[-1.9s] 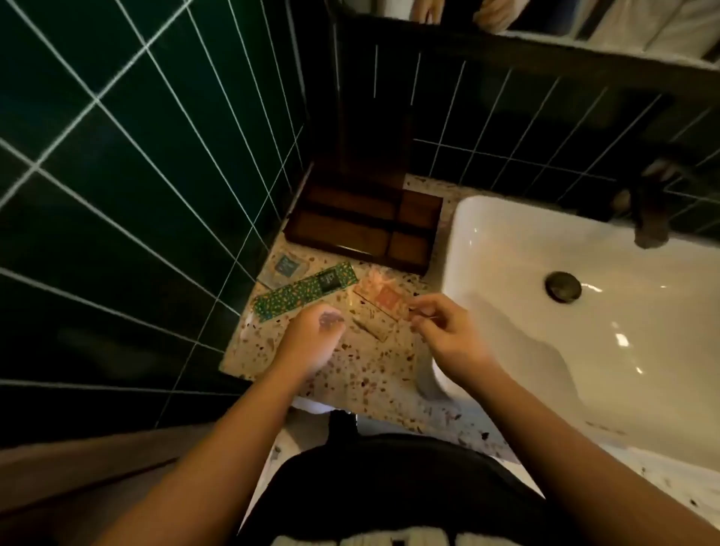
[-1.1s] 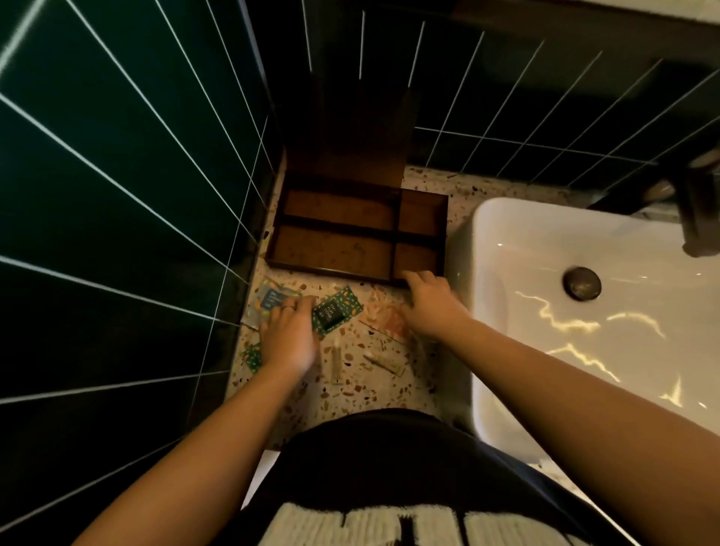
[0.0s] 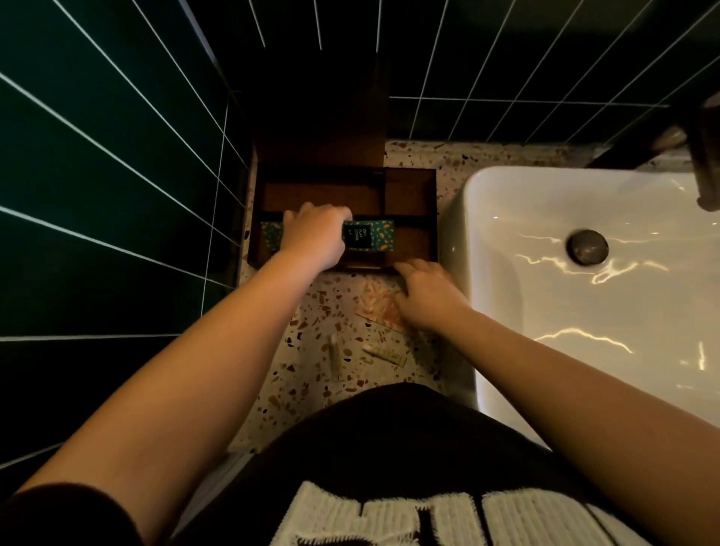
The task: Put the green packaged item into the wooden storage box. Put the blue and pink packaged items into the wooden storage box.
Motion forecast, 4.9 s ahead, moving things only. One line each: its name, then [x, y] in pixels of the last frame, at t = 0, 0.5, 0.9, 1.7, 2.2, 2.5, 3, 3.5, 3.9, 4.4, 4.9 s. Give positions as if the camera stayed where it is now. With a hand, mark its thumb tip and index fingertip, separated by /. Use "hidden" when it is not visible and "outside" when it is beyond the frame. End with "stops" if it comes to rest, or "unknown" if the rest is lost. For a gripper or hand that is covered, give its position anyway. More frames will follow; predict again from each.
green patterned packet: [333, 235] [324, 248] [319, 233] stops
blue sachet: [260, 303] [260, 303] [260, 303] [274, 299] [278, 303] [284, 304] [284, 241] [291, 238] [286, 239] [282, 231] [279, 228]
pink sachet: [382, 305] [382, 305] [382, 305] [370, 305] [378, 304] [378, 301] [350, 222] [326, 237] [319, 245] stops
left hand: [333, 230]/[349, 214] [334, 246]/[331, 225] [348, 260]/[340, 252] [286, 306]/[270, 280] [288, 312]/[258, 274] [291, 312]/[274, 295] [273, 232]/[269, 213] [276, 228]/[288, 215] [276, 240]/[271, 215] [296, 252]/[301, 225] [292, 250]/[295, 228]
right hand: [393, 293]/[395, 261] [395, 294]/[396, 261] [395, 295]/[395, 260] [379, 319]/[373, 290] [391, 313]/[391, 291] [394, 303]/[389, 294] [369, 221]/[363, 212] [351, 232]/[333, 222] [342, 244]/[334, 224] [342, 279]/[334, 253] [336, 280]/[324, 254]

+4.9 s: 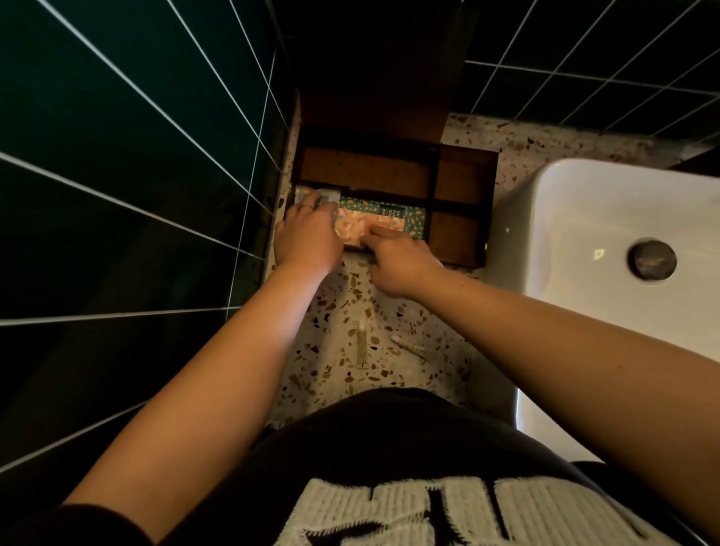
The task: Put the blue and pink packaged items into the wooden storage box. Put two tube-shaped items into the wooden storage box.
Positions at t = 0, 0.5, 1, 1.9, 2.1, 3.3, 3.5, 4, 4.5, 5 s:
small pale tube: [361, 343] [361, 343] [364, 334] [367, 233] [387, 221] [408, 233] stops
small pale tube: [411, 347] [411, 347] [418, 310] [434, 237] [431, 228] [420, 231] stops
left hand: [329, 226]/[333, 201] [358, 276]/[352, 264] [371, 338]/[353, 336] [380, 240]/[376, 241] [390, 216]/[382, 207] [398, 219]/[402, 218] [436, 236]/[437, 238] [626, 362]/[631, 361] outside outside
right hand: [373, 264]/[362, 234] [406, 320]/[396, 296] [422, 349]/[409, 323] [446, 235]/[439, 225] [451, 212]/[437, 206] [442, 218]/[436, 205] [483, 243]/[477, 223] [702, 397]/[693, 385] outside outside

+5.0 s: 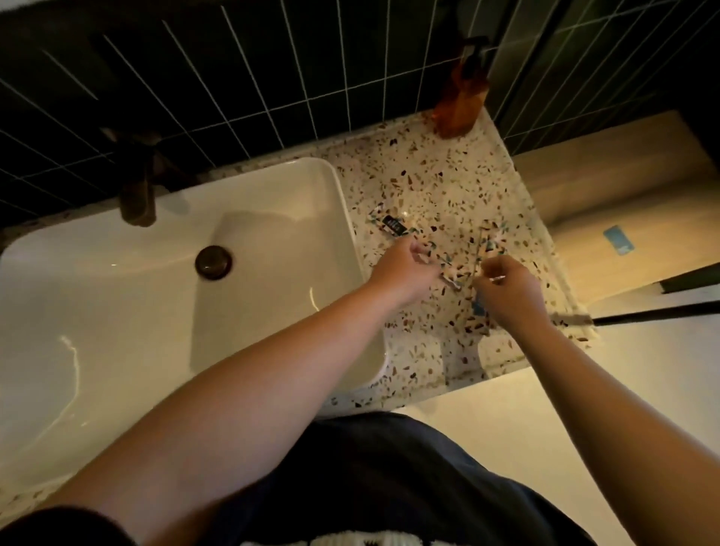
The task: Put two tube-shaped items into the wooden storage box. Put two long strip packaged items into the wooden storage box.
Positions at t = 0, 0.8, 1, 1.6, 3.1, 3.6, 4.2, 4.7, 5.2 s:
long patterned packet with black label: [419, 248] [421, 248] [427, 244] [125, 293] outside outside outside stops
long patterned packet with blue label: [487, 268] [494, 269] [496, 254] [178, 276] outside outside outside outside outside
left hand: [441, 263]/[430, 254] [421, 253]/[408, 256] [435, 238]/[425, 238] [117, 284]/[118, 288] outside outside outside outside outside
right hand: [478, 275]/[481, 264] [481, 272]/[489, 278] [486, 247]/[485, 265] [159, 275]/[178, 295] outside outside outside outside outside

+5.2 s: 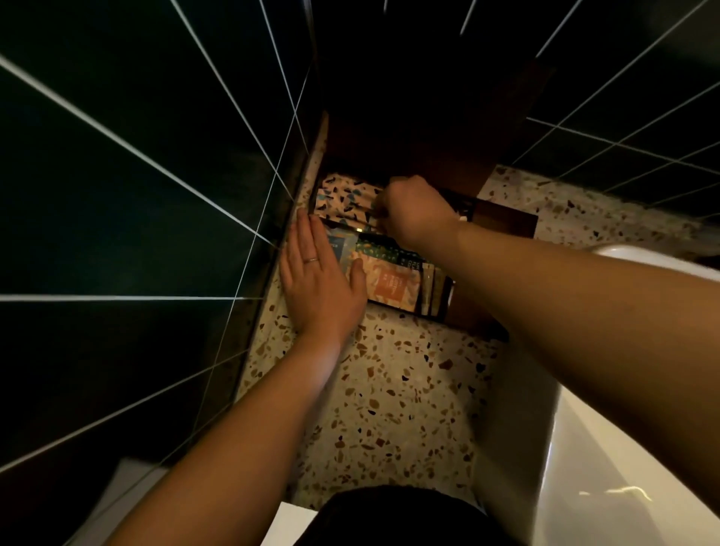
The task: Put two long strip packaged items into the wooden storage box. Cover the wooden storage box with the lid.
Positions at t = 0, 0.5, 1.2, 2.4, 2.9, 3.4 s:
long patterned packet with blue label: [377, 211] [385, 217] [381, 213] [400, 226] hidden hidden
dark wooden box lid: [422, 118] [422, 118] [422, 118] [435, 126] [391, 226] [385, 249]
left hand: [354, 258]/[308, 220] [355, 259]/[310, 218] [356, 260]/[312, 217] [356, 94]/[327, 77] [283, 179]/[319, 186] [351, 253]/[311, 217]
right hand: [387, 223]/[384, 207] [420, 232]/[415, 215] [425, 238]/[413, 225] [499, 175]/[509, 149] [491, 256]/[479, 240] [456, 294]/[449, 290]

